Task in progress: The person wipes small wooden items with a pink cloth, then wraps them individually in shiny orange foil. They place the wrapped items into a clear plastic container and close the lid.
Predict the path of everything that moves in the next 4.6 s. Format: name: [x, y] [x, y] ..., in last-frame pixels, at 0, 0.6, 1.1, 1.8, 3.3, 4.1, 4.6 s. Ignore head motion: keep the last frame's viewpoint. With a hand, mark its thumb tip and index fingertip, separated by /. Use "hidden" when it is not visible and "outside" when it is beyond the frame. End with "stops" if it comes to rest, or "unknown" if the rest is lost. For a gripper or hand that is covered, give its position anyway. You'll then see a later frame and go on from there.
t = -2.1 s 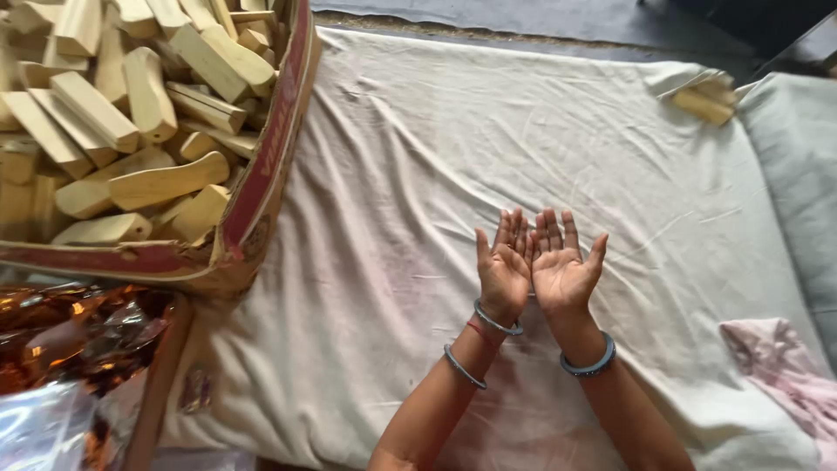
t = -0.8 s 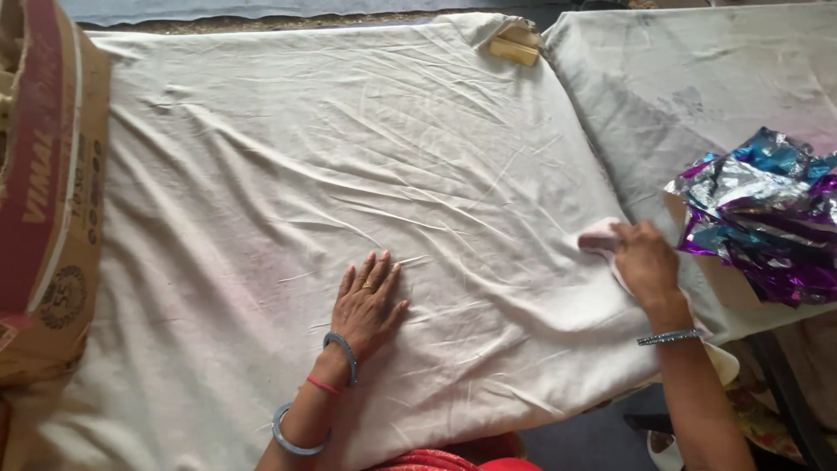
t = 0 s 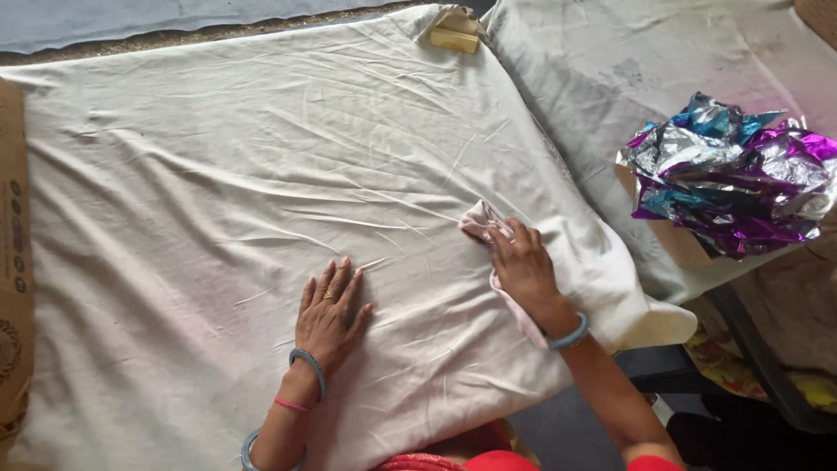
pink cloth: [489, 242] [455, 259] [461, 262] [365, 252] [359, 242] [351, 247] [329, 249]
wooden handle: outside outside outside outside [330, 232] [317, 235] [312, 247]
left hand: [368, 306]/[356, 268] [402, 301]/[387, 261] [194, 288]/[154, 253] outside [333, 264]/[313, 251] [321, 252]/[299, 225] [325, 257]/[313, 247]
right hand: [492, 263]/[489, 226] [533, 264]/[548, 237] [468, 242]/[459, 229] [364, 256]/[370, 206] [351, 206]/[346, 193] [346, 209]/[333, 195] [329, 235]/[304, 218]

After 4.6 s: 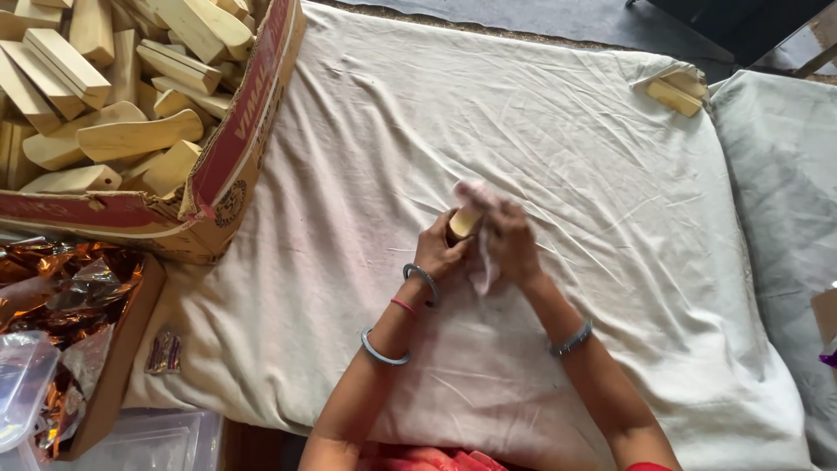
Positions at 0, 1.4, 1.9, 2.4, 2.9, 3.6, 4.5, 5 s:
pink cloth: [481, 229] [476, 190] [451, 202] [451, 211] [511, 199] [463, 208] [441, 225] [495, 207]
wooden handle: [464, 221] [460, 215] [463, 201] [466, 187] [467, 196] hidden [431, 210] [484, 237]
left hand: [470, 236]/[461, 223] [449, 216]/[454, 214] [439, 202]/[460, 210] [450, 214]/[458, 223] [468, 206]/[448, 206] [435, 215]/[466, 195] [419, 215]/[423, 204] [490, 242]/[480, 237]
right hand: [485, 216]/[472, 193] [471, 191]/[474, 171] [451, 215]/[456, 189] [454, 224]/[446, 202] [526, 192]/[521, 183] [449, 230]/[476, 194] [425, 230]/[455, 190] [512, 199]/[492, 196]

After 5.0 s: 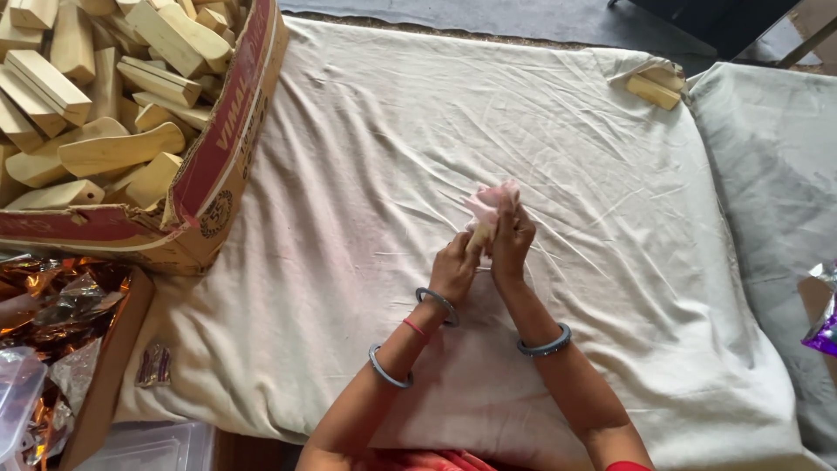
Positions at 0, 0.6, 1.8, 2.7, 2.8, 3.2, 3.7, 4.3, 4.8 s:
pink cloth: [490, 207] [435, 230] [472, 229] [510, 251] [485, 254] [431, 281] [471, 206] [448, 305] [449, 300]
wooden handle: [480, 237] [412, 198] [427, 229] [488, 237] [481, 220] [414, 218] [435, 203] [458, 185] [492, 205]
left hand: [486, 242]/[477, 237] [402, 205]/[424, 198] [411, 210]/[440, 203] [493, 257]/[486, 235] [475, 242]/[476, 240] [400, 214]/[418, 204] [446, 224]/[476, 234] [460, 175]/[451, 161] [466, 188]/[460, 167]
right hand: [507, 198]/[487, 196] [432, 252]/[432, 225] [480, 226]/[489, 195] [523, 197]/[504, 210] [504, 205]/[494, 209] [429, 257]/[433, 229] [453, 226]/[455, 205] [424, 261]/[427, 246] [429, 262]/[433, 244]

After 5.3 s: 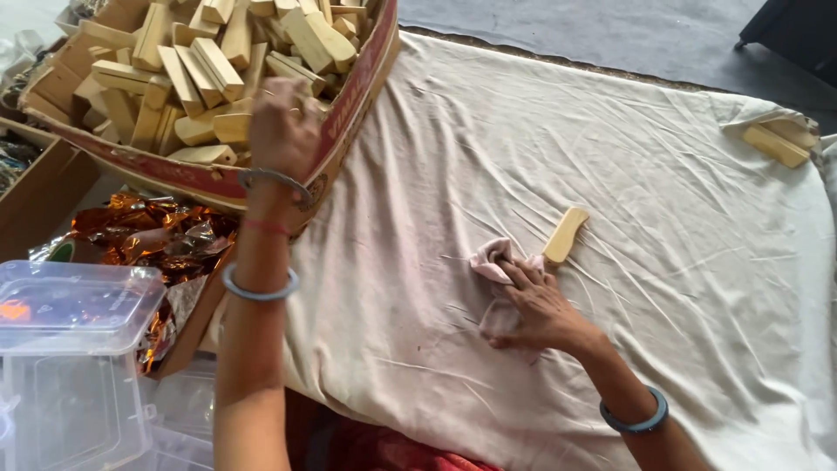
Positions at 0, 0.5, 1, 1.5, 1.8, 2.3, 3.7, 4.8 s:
pink cloth: [500, 277] [507, 259] [511, 260] [512, 248] [502, 212] [535, 225] [490, 215] [493, 218]
wooden handle: [296, 73] [299, 70] [314, 74] [480, 241] [483, 234] [509, 240] [479, 248] hidden
left hand: [310, 100]/[305, 84] [327, 97]/[302, 63] [278, 69]/[299, 89] [475, 243]/[482, 227] [477, 244]/[483, 230] [495, 259]/[499, 234] [485, 253]/[497, 233] [478, 237]/[493, 254]
right hand: [485, 340]/[483, 268] [492, 282]/[509, 249] [500, 277]/[510, 255] [510, 242]/[509, 241] [484, 229]/[484, 211] [528, 228]/[557, 198] [498, 215]/[497, 212] [491, 214]/[496, 205]

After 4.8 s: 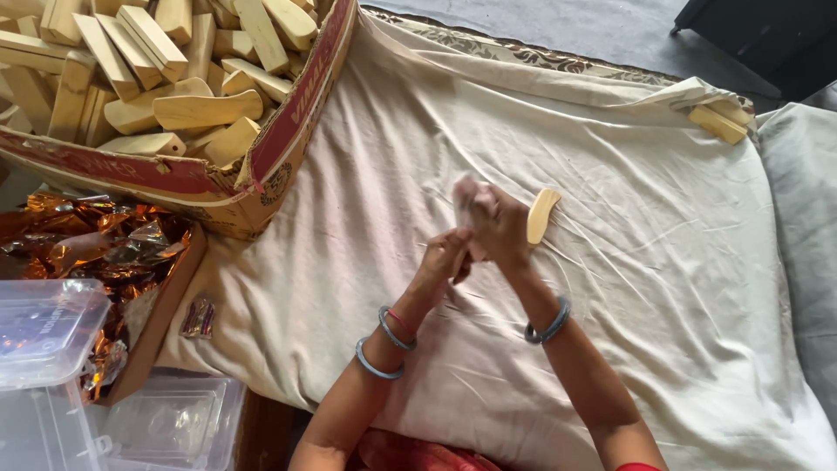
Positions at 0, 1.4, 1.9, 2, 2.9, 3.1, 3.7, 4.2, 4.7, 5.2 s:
pink cloth: [471, 207] [455, 197] [483, 266] [464, 250] [455, 279] [450, 257] [442, 237] [487, 200] [445, 268] [461, 212]
wooden handle: hidden hidden [444, 233] [443, 233] [437, 234] [440, 235] [451, 239] [460, 243] [428, 219] [432, 219]
left hand: [458, 226]/[472, 243] [446, 213]/[463, 205] [429, 212]/[453, 214] [439, 221]/[465, 218] [416, 213]/[435, 213] [436, 218]/[470, 212] [465, 238]/[464, 218] [465, 227]/[475, 221] [401, 210]/[426, 199] [434, 218]/[463, 217]
right hand: [469, 202]/[473, 193] [451, 207]/[466, 181] [467, 280]/[482, 292] [466, 253]/[468, 225] [453, 279]/[457, 265] [446, 261]/[444, 236] [442, 244]/[435, 223] [486, 180]/[477, 168] [442, 281]/[430, 248] [457, 203]/[454, 174]

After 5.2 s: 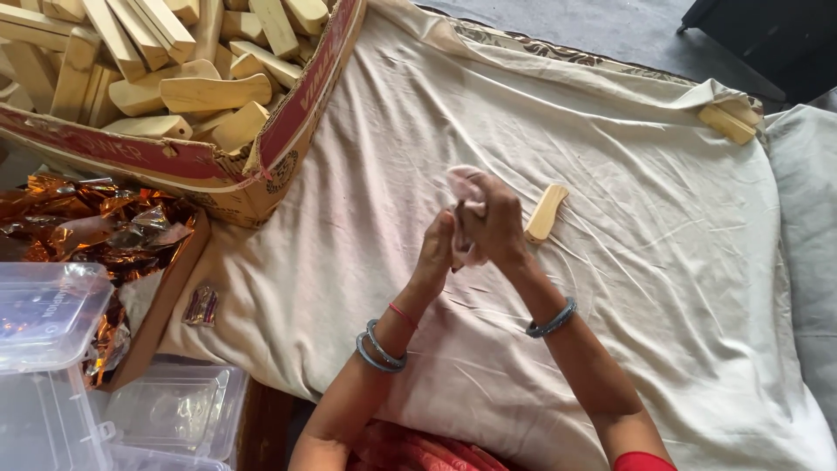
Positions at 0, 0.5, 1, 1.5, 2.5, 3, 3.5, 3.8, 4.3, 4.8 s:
pink cloth: [467, 209] [446, 257] [448, 242] [448, 249] [436, 245] [457, 245] [451, 217] [443, 254] [569, 229] [564, 226]
wooden handle: [437, 215] [441, 215] [448, 204] [440, 203] [439, 209] [439, 212] [445, 209] [448, 207] [474, 231] [519, 198]
left hand: [440, 214]/[468, 213] [428, 208]/[449, 195] [441, 214]/[470, 204] [429, 211]/[454, 204] [426, 205]/[447, 187] [429, 203]/[433, 182] [412, 203]/[453, 187] [404, 204]/[440, 187] [481, 234]/[475, 210] [524, 214]/[514, 183]
right hand: [463, 199]/[461, 170] [440, 260]/[456, 223] [448, 244]/[448, 210] [445, 254]/[463, 211] [435, 227]/[465, 186] [456, 242]/[460, 218] [452, 196]/[456, 168] [450, 258]/[442, 235] [583, 210]/[601, 198] [578, 206]/[593, 198]

